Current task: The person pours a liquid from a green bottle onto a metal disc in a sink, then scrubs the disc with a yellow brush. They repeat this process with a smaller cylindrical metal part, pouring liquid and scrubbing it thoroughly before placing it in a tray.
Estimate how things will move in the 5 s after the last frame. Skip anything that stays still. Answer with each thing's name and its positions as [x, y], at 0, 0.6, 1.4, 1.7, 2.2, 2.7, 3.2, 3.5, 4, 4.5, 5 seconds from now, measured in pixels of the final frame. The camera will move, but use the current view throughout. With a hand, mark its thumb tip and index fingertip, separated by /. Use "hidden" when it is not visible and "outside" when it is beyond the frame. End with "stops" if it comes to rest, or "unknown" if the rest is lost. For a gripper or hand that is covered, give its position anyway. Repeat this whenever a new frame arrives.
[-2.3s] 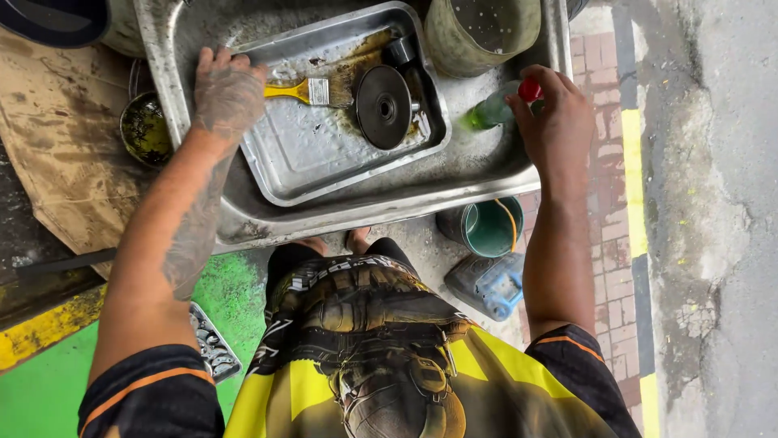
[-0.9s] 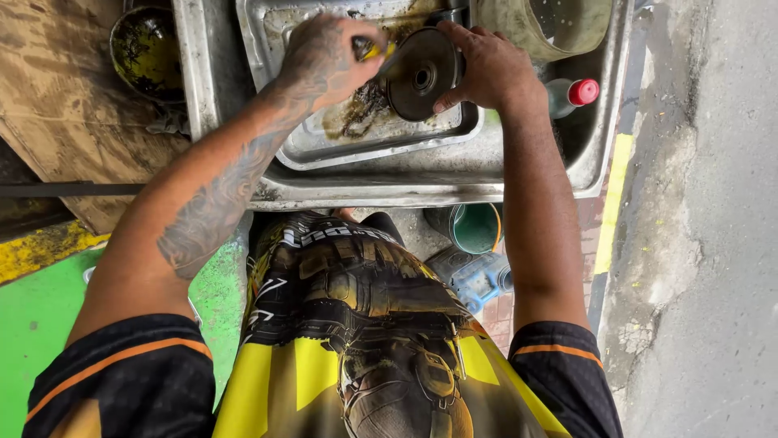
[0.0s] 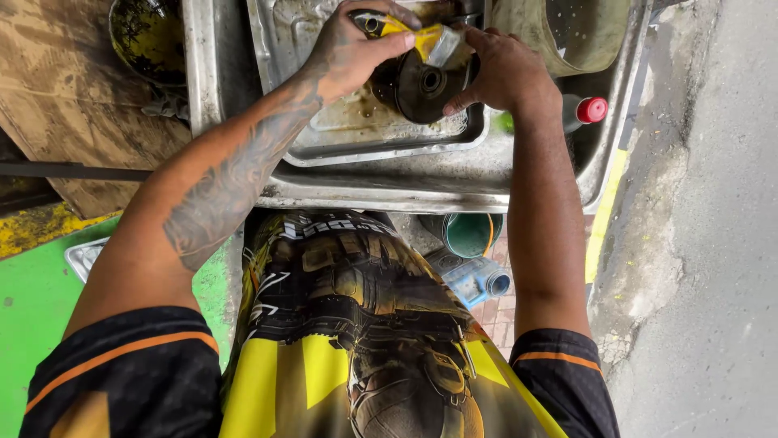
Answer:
yellow paintbrush: [422, 41] [375, 34] [394, 44] [405, 57] [395, 59] [413, 43] [366, 31] [416, 55] [396, 49] [391, 48] [399, 37]
metal disc with shaft: [430, 82] [428, 84] [430, 88] [432, 90] [432, 89] [431, 89] [431, 98] [430, 87] stops
left hand: [412, 36]/[413, 30] [376, 42]/[377, 32] [389, 60]/[399, 44] [392, 71]/[403, 53] [382, 76]/[396, 55] [409, 57]/[413, 47] [368, 50]/[371, 29] [402, 73]/[411, 58] [389, 59]/[398, 43] [381, 68]/[392, 45] [402, 46]/[403, 40]
right hand: [450, 116]/[462, 29] [437, 116]/[454, 41] [462, 100]/[451, 44] [464, 102]/[456, 40] [463, 105]/[454, 42] [462, 103]/[452, 43] [431, 55]/[441, 37] [477, 55]/[455, 40] [465, 108]/[458, 34] stops

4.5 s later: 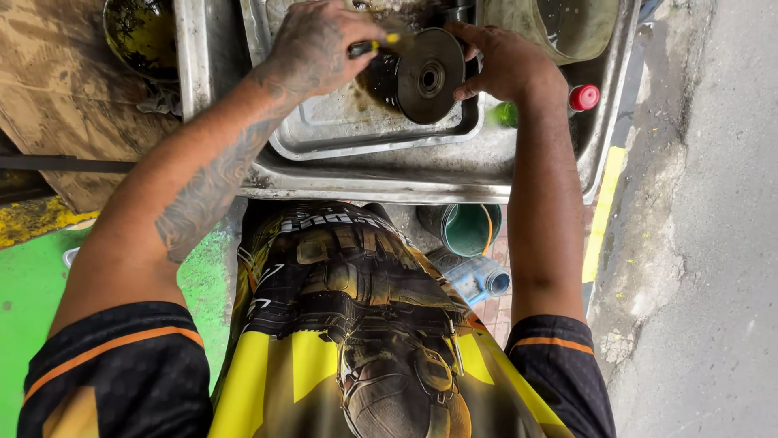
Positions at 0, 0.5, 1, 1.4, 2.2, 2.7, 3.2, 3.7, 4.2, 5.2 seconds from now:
yellow paintbrush: [384, 41] [394, 29] [417, 67] [399, 65] [374, 48] [376, 61] [371, 60] [371, 57] [397, 24] [402, 49]
left hand: [374, 60]/[385, 37] [394, 37]/[395, 30] [409, 71]/[412, 64] [391, 66]/[396, 59] [374, 47]/[370, 38] [368, 62]/[372, 53] [373, 64]/[374, 57] [363, 60]/[367, 48] [394, 35]/[393, 24] [378, 67]/[400, 58]

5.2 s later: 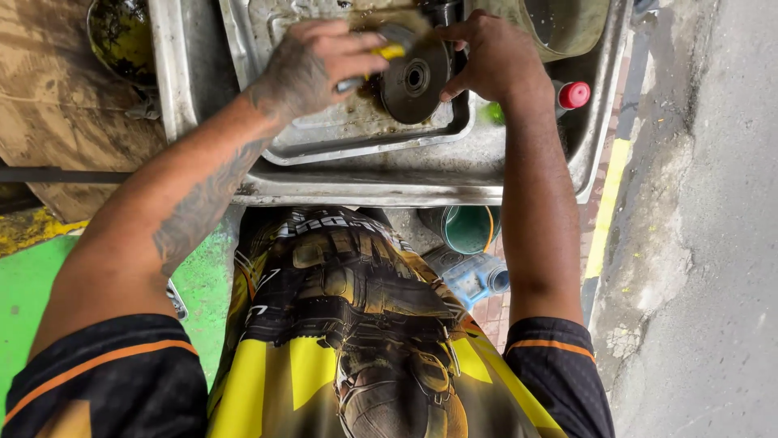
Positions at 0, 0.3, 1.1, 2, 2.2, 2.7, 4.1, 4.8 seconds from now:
yellow paintbrush: [387, 52] [394, 51] [394, 73] [353, 36] [341, 47] [389, 77] [342, 77] [424, 83]
metal disc with shaft: [415, 77] [415, 76] [413, 73] [410, 82] [412, 79] [384, 38] [416, 32] [421, 66]
left hand: [364, 71]/[385, 62] [374, 74]/[392, 55] [383, 73]/[389, 64] [357, 52]/[360, 30] [339, 58]/[344, 42] [371, 104]/[389, 88] [319, 104]/[340, 80] [411, 93]/[428, 87]
right hand: [446, 100]/[435, 34] [447, 99]/[430, 34] [446, 100]/[432, 31] [432, 115]/[420, 113] [450, 75]/[422, 78] [430, 31]/[417, 20] [464, 28]/[458, 19] [441, 38]/[431, 28]

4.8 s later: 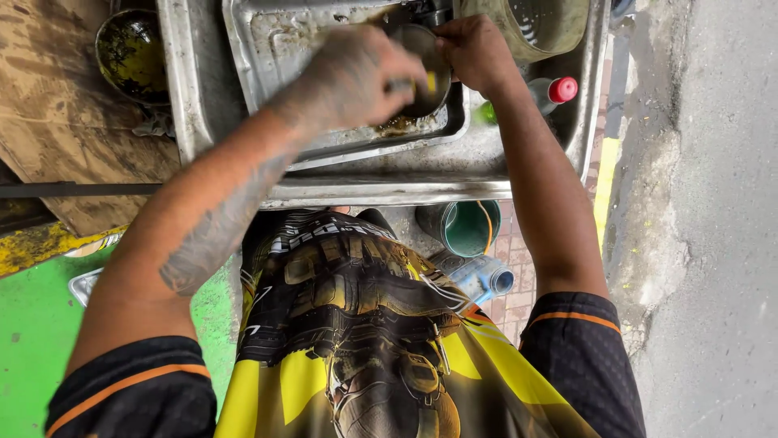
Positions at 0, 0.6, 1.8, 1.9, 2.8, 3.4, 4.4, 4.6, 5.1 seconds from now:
yellow paintbrush: [425, 83] hidden [391, 41] [367, 28] [333, 29] [364, 48] [345, 56] [338, 46] [361, 70]
metal disc with shaft: [419, 71] [412, 62] [407, 65] [405, 67] [404, 64] [414, 79] [416, 86] [415, 87] [418, 81]
left hand: [414, 93]/[429, 87] [415, 115]/[418, 125] [386, 53]/[390, 37] [364, 38]/[362, 23] [329, 33]/[326, 22] [367, 43]/[338, 33] [351, 65]/[353, 55] [345, 55]/[346, 47] [370, 78]/[366, 66]
right hand: [438, 44]/[428, 36] [428, 35]/[422, 25] [434, 58]/[418, 42] [432, 60]/[429, 36] [420, 52]/[418, 39] [403, 97]/[418, 77] [416, 136]/[412, 37] [401, 69]/[435, 30] [407, 127]/[405, 29]

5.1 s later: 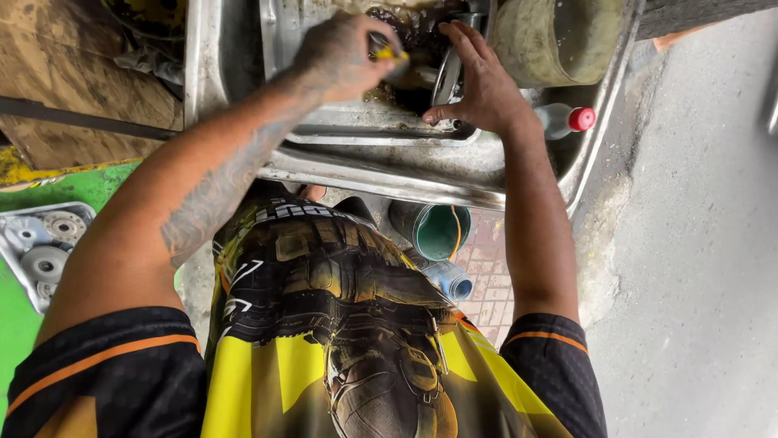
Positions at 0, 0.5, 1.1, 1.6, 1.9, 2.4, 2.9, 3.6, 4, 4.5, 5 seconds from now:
yellow paintbrush: [390, 56] [400, 52] [378, 24] [375, 28] [381, 29] [387, 50] [401, 43] [412, 44] [398, 29] [429, 10] [426, 14]
metal disc with shaft: [445, 80] [439, 71] [444, 67] [440, 78] [442, 77] [446, 73] [447, 70] [451, 63] [451, 57] [449, 76] [447, 82]
left hand: [399, 67]/[397, 53] [406, 63]/[406, 46] [379, 29]/[374, 20] [384, 42]/[384, 24] [385, 40]/[394, 30] [387, 64]/[390, 54] [396, 58]/[406, 46] [418, 53]/[420, 42] [402, 42]/[407, 24] [429, 8]/outside [426, 7]/[428, 5]
right hand: [424, 124]/[443, 25] [417, 117]/[443, 25] [402, 96]/[436, 25] [417, 106]/[455, 24] [419, 118]/[453, 27] [421, 112]/[457, 18] [422, 110]/[457, 16] [429, 85]/[471, 6] [442, 53]/[474, 1] [422, 115]/[468, 21] [430, 128]/[463, 29]

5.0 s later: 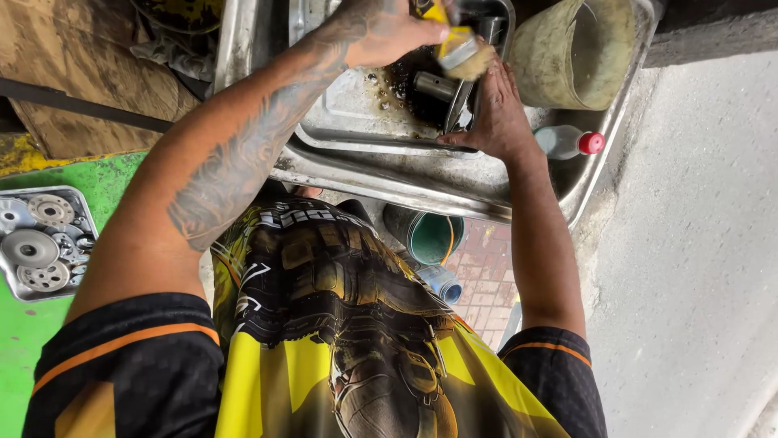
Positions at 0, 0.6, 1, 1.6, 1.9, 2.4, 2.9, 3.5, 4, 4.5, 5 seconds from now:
yellow paintbrush: [449, 34] [408, 36] [434, 61] [427, 52] [427, 49] outside outside outside stops
metal disc with shaft: [458, 99] [461, 91] [466, 87] [458, 93] [471, 83] [468, 89] [468, 89] [466, 89] [433, 72] [427, 84] [428, 76]
green bottle with red cap: [559, 142] [559, 142] [559, 142] [559, 142] [559, 142] [559, 142] [573, 153] [385, 67] [371, 71] [418, 54] [399, 56]
left hand: [448, 27]/[450, 26] [413, 47]/[415, 29] [446, 70]/[444, 62] [438, 62]/[434, 48] [427, 57]/[433, 48] outside outside [353, 124]/[357, 29] [344, 105]/[339, 37] [369, 47]/[405, 24] [358, 52]/[383, 31]
right hand: [438, 141]/[479, 48] [454, 88]/[490, 34] [444, 106]/[490, 31] [431, 129]/[481, 37] [440, 110]/[504, 29] [531, 105]/[576, 63] [594, 167]/[615, 146] [479, 78]/[482, 29] [470, 52]/[463, 60] [453, 65]/[456, 57] [467, 95]/[466, 49]

